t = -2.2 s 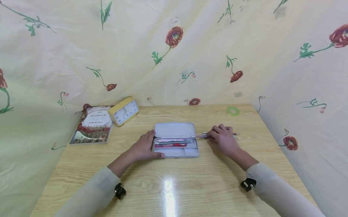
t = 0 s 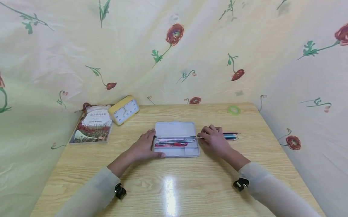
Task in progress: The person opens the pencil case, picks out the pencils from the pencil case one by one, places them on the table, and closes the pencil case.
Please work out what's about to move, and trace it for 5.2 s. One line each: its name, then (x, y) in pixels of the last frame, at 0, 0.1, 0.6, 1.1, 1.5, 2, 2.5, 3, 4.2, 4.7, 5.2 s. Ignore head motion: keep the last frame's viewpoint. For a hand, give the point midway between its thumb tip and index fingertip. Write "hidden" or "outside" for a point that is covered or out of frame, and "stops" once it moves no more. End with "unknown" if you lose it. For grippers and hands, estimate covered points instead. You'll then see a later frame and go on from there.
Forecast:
blue striped pencil: (176, 142) (176, 142) (176, 142) (175, 142) (175, 142) (174, 141) (174, 140) (175, 138) (208, 134) (218, 138) (220, 140)
right hand: (204, 138) (202, 139) (194, 142) (193, 142) (191, 141) (176, 140) (173, 141) (178, 139) (209, 134) (219, 138) (221, 141)

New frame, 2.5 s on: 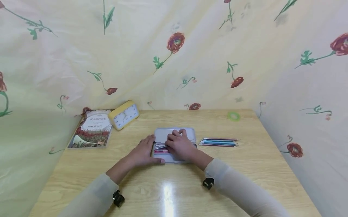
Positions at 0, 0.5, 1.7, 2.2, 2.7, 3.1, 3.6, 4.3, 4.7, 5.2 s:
blue striped pencil: (173, 146) (175, 144) (208, 140) (218, 144) (220, 146) stops
right hand: (172, 146) (177, 144) (209, 140) (219, 144) (221, 147) (220, 147) (217, 145) (195, 148) (193, 148) (193, 146)

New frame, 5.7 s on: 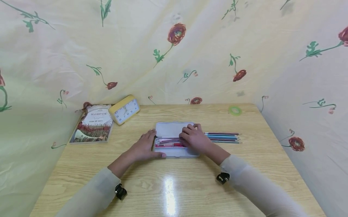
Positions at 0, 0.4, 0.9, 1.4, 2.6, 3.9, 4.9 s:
red striped pencil: (175, 140) (174, 140) (178, 138) (195, 137) (222, 142) stops
right hand: (186, 140) (177, 141) (179, 139) (194, 138) (226, 144) (198, 150) (187, 125)

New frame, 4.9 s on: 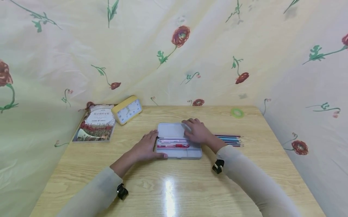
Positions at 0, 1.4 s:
gray pencil case: (179, 141) (176, 148)
right hand: (189, 127) (176, 147)

